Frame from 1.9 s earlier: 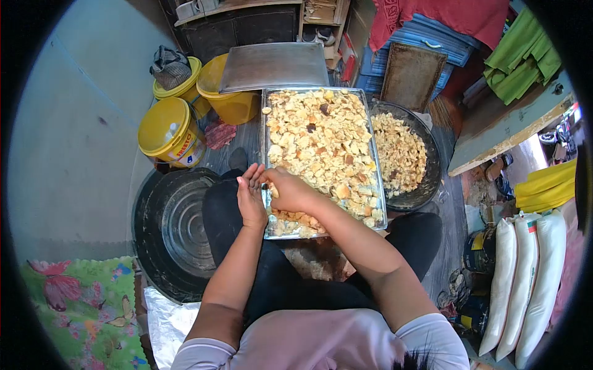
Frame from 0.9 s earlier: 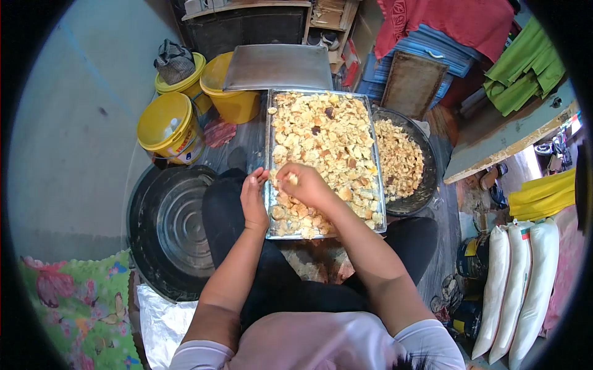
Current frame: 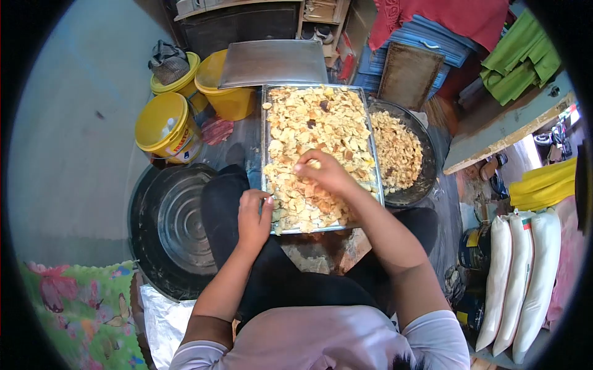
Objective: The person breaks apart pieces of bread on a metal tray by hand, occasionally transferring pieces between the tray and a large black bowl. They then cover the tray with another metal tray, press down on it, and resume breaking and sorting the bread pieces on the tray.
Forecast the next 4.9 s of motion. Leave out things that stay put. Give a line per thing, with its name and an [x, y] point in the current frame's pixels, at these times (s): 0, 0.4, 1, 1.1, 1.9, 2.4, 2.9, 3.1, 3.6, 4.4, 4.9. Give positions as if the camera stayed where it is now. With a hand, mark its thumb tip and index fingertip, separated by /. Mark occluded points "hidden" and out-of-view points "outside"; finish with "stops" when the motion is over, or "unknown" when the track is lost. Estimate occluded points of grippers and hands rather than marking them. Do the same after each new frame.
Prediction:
chunk of bread: [312, 166] [356, 163] [327, 195] [325, 191] [356, 181] [346, 189] hidden hidden hidden hidden hidden
left hand: [270, 198]/[267, 196] [290, 163]/[285, 156] [335, 198]/[329, 180] [331, 193]/[325, 177] [359, 179]/[354, 166] [338, 186]/[337, 175] [344, 201]/[349, 193] [343, 202]/[348, 192] [333, 195]/[335, 185] [337, 191]/[338, 181] [341, 195]/[341, 185]
right hand: [295, 167]/[301, 166] [354, 164]/[348, 153] [325, 194]/[325, 183] [326, 193]/[322, 181] [363, 184]/[357, 171] [352, 193]/[346, 178] [393, 142]/[393, 135] [387, 141]/[387, 131] [378, 137]/[377, 125] [377, 151]/[376, 141] [370, 167]/[366, 160]

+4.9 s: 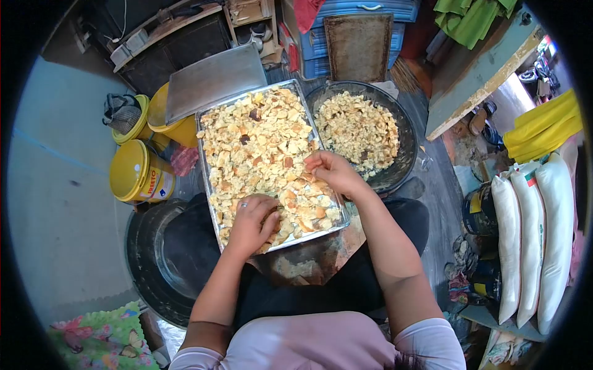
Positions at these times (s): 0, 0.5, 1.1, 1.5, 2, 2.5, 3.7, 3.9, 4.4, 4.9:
shiny metal baking tray: [217, 81] [217, 81] [217, 81] [217, 81] [217, 81] [217, 81] [217, 81] [217, 81] [206, 72] [172, 106]
left hand: [277, 213]/[276, 202] [331, 209]/[328, 187] [250, 208]/[230, 183] [228, 207]/[210, 190] [234, 224]/[216, 206] [243, 232]/[222, 210] [176, 126]/[181, 129] [184, 120]/[191, 124] [175, 82]/[180, 81] [99, 157]/[104, 146]
right hand: [312, 170]/[306, 162] [314, 145]/[319, 137] [311, 136]/[313, 129] [304, 160]/[309, 136] [300, 211]/[316, 179] [262, 254]/[253, 221] [316, 177]/[319, 151] [311, 172]/[308, 150] [313, 161]/[310, 143] [358, 136]/[374, 107]

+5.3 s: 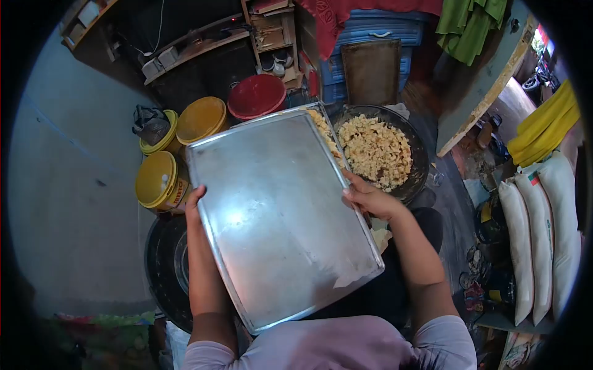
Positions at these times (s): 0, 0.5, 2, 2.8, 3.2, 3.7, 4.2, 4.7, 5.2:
shiny metal baking tray: [278, 215] [296, 183] [293, 180] [292, 175] stops
left hand: [198, 183]/[210, 175] [221, 146]/[232, 143] [284, 164]/[272, 145] [353, 125]/[344, 110] [351, 130]/[343, 119] stops
right hand: [343, 191]/[341, 181] [342, 155]/[345, 145] [295, 162]/[299, 140] [369, 148]/[377, 144] [370, 132]/[378, 121] [366, 132]/[373, 127] [380, 137]/[387, 132] [377, 143]/[390, 142] [347, 186]/[351, 174]

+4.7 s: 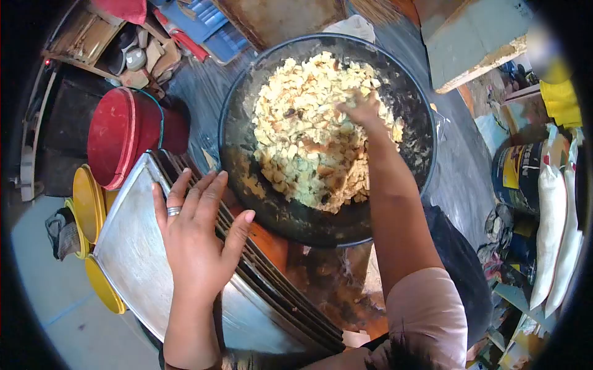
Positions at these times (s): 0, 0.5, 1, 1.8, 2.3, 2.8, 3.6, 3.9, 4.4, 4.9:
handful of bread pieces: hidden hidden [314, 167] [328, 178] [347, 129] [161, 305] [182, 358] [191, 361] [184, 354] [184, 354]
left hand: [249, 211]/[218, 175] [248, 209]/[219, 175] [241, 210]/[215, 177] [245, 211]/[215, 173] [141, 249]/[134, 202] [123, 332]/[124, 295] outside outside outside outside
right hand: [331, 107]/[356, 90] [302, 202]/[303, 173] [308, 171]/[311, 157] [320, 188]/[321, 166] [314, 154]/[328, 97] [169, 336]/[133, 309] outside/[211, 364] outside/[257, 367] outside outside

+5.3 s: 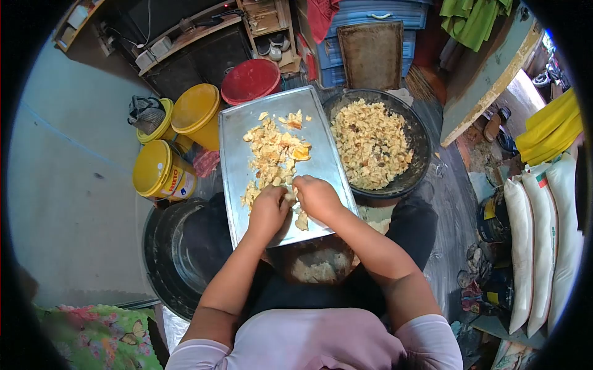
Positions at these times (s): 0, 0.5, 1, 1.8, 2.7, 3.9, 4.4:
handful of bread pieces: [274, 155] [274, 155] [274, 174] [274, 189] [274, 183] [278, 188] [275, 190]
left hand: [285, 195]/[284, 186] [285, 206]/[283, 199] [279, 177]/[270, 155] [263, 215]/[248, 189] [263, 209]/[258, 200] [277, 235]/[277, 221] [266, 239]/[265, 220]
right hand: [299, 190]/[297, 183] [302, 192]/[291, 179] [288, 176]/[286, 154] [269, 178]/[268, 159] [266, 206]/[264, 193] [296, 227]/[293, 215] [292, 231]/[291, 215]

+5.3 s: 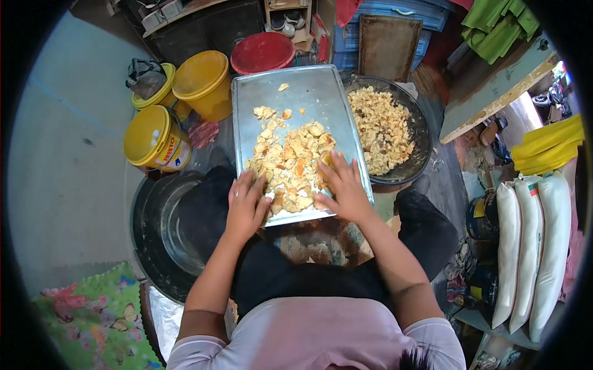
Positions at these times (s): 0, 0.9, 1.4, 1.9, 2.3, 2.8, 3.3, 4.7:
handful of bread pieces: [292, 166] [292, 167] [298, 159] [296, 167] [304, 164] [309, 155] [301, 160] [292, 179]
handful of bread pieces: hidden hidden hidden hidden hidden [349, 145] [359, 153] [290, 126]
left hand: [268, 197]/[262, 175] [279, 181]/[268, 155] [301, 179]/[298, 160] [331, 163]/[332, 137] [341, 164]/[341, 133] [342, 189]/[347, 162] [332, 172]/[336, 144] [275, 136]/[265, 114]
right hand: [315, 194]/[321, 161] [304, 193]/[301, 161] [310, 206]/[309, 173] [324, 206]/[330, 168] [384, 143]/[396, 128] [339, 139]/[359, 140] [356, 153]/[365, 147] [317, 140]/[313, 115]

